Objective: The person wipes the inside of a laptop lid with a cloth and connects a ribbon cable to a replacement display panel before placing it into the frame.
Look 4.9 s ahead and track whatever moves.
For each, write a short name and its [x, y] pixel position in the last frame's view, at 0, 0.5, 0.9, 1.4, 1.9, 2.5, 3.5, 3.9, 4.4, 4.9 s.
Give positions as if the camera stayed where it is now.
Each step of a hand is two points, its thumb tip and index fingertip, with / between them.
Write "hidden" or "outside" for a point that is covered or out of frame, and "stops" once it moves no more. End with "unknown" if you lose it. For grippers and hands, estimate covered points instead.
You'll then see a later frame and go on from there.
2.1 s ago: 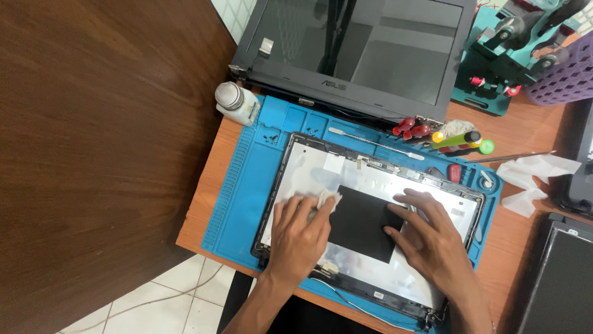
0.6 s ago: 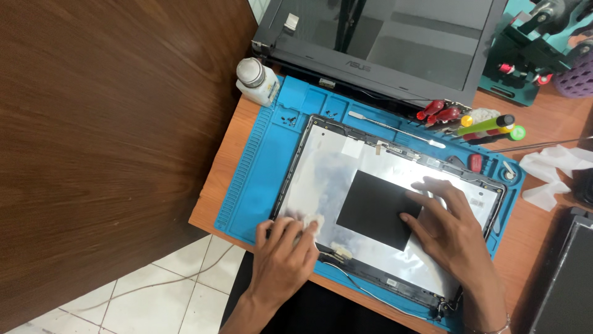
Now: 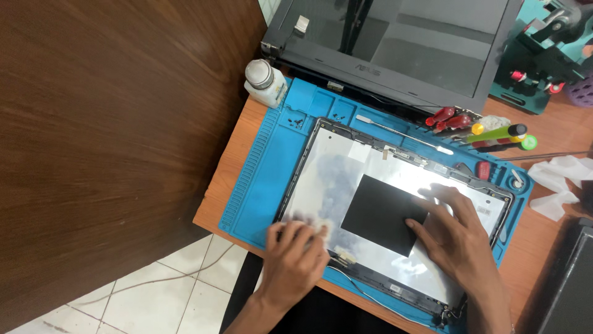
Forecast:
crumpled white cloth: [320, 228] [330, 215] [328, 215] [298, 209] [291, 195] [310, 151] [317, 137] [292, 199] [301, 223] [290, 229]
left hand: [323, 246]/[324, 228] [336, 230]/[337, 217] [330, 231]/[330, 220] [302, 219]/[301, 206] [296, 211]/[297, 195] [313, 174]/[316, 150] [313, 155]/[323, 136] [279, 213]/[302, 200] [283, 235]/[305, 237] [275, 240]/[291, 233]

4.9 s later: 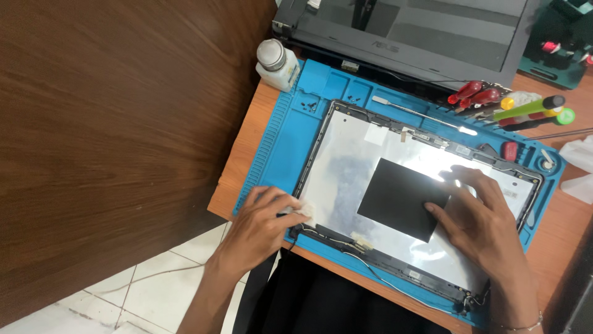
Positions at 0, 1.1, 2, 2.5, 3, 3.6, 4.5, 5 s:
crumpled white cloth: [305, 214] [338, 200] [321, 212] [307, 203] [322, 142] [331, 120] [276, 142] [319, 154]
left hand: [289, 225]/[305, 218] [332, 209]/[342, 199] [325, 226]/[329, 217] [309, 209]/[311, 199] [327, 158]/[330, 140] [334, 139]/[341, 118] [284, 145]/[281, 126] [333, 155]/[326, 146]

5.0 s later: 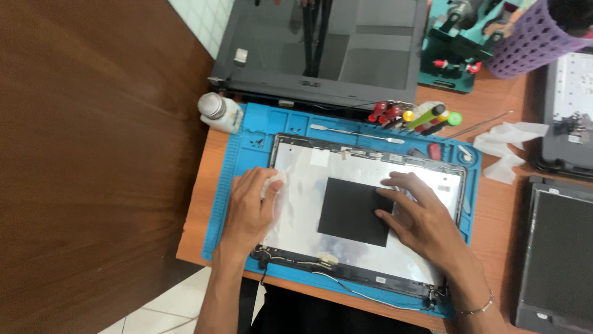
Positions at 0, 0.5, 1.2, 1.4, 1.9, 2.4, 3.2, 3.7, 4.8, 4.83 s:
crumpled white cloth: [275, 183] [379, 198] [478, 163] [490, 134] [446, 133] [456, 126] [461, 126] stops
laptop lid with silver foil lining: [359, 214] [359, 214] [359, 214] [359, 214] [359, 214] [359, 214] [361, 219] [362, 222] [383, 214] [382, 213]
left hand: [282, 181]/[277, 175] [377, 198]/[371, 188] [412, 185]/[417, 180] [412, 178]/[416, 174] [401, 173]/[406, 168] [361, 168]/[366, 162] [264, 196]/[262, 190] [271, 221]/[266, 187] [284, 185]/[283, 174] [284, 186]/[284, 174]
right hand: [379, 216]/[379, 190] [382, 223]/[391, 187] [485, 167]/[489, 152] [501, 138]/[505, 122] [456, 135]/[454, 125] [479, 140]/[470, 115] [463, 222]/[473, 213] [460, 230]/[469, 214] [485, 227]/[490, 208] [486, 227]/[491, 208]

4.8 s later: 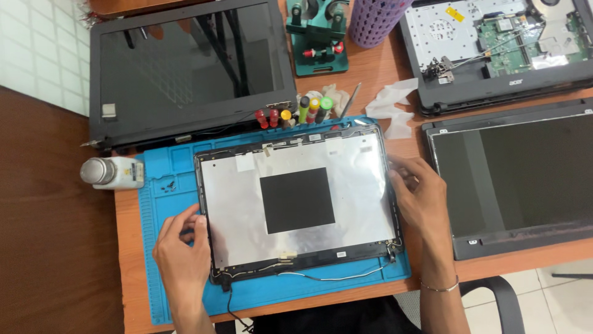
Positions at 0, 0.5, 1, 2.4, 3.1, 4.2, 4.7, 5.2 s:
replacement display panel: [523, 177] [523, 177] [523, 177] [491, 173] [446, 190] [291, 191] stops
left hand: [200, 218]/[197, 206] [268, 188]/[272, 204] [393, 190]/[390, 190] [414, 197]/[401, 164] [351, 198]/[348, 167] [190, 218]/[187, 200] [188, 213]/[185, 195] [188, 211]/[185, 193]
right hand: [392, 174]/[390, 156] [412, 172]/[411, 171] [467, 188]/[463, 190] outside/[587, 166] [555, 200]/[554, 186] [392, 192]/[387, 170] [385, 193]/[381, 172] [384, 192]/[382, 170]

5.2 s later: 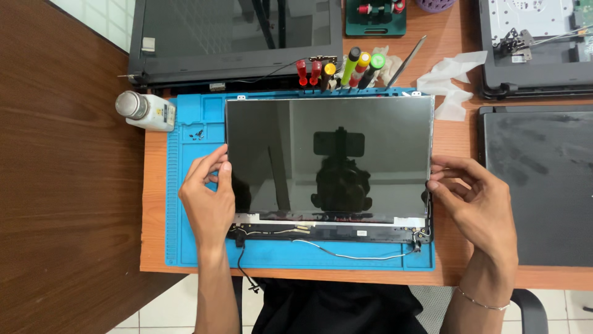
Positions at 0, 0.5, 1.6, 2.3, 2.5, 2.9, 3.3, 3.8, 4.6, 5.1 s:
replacement display panel: [329, 160] [330, 160] [332, 159] [336, 127] [330, 125] [331, 129] [327, 151] [332, 164] [347, 181] [336, 183]
left hand: [226, 163]/[226, 146] [225, 166]/[226, 148] [227, 153]/[222, 136] [237, 112]/[235, 101] [235, 110]/[232, 100] [230, 119]/[227, 110] [230, 136]/[229, 130] [254, 150]/[241, 128] [488, 187]/[407, 163] [453, 180]/[393, 176]
right hand: [431, 184]/[435, 159] [436, 183]/[440, 159] [427, 166]/[424, 135] [426, 127]/[425, 107] [422, 130]/[426, 109] [425, 133]/[428, 112] [420, 156]/[421, 132] [429, 173]/[425, 143] [468, 171]/[424, 141] [480, 179]/[396, 141]

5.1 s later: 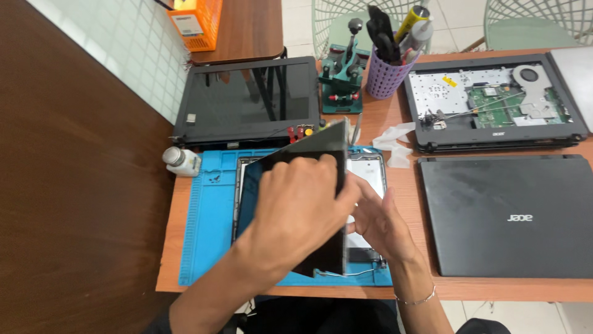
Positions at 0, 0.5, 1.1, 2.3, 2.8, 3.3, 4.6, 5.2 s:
replacement display panel: [296, 197] [175, 188] [217, 203] [312, 189] [312, 186] [310, 188] [292, 194] [285, 195]
left hand: [352, 177]/[325, 182] [129, 155]/[136, 163] [119, 187]/[131, 192] [241, 190]/[240, 181] [241, 188]/[239, 180] [240, 191]/[239, 181] [223, 200]/[222, 191] [223, 202]/[218, 190]
right hand: [393, 192]/[343, 176] [316, 190]/[293, 186] [316, 209]/[311, 193] [382, 194]/[385, 180] [379, 191]/[382, 175] [378, 192]/[381, 175] [356, 199]/[359, 182] [350, 198]/[353, 182]

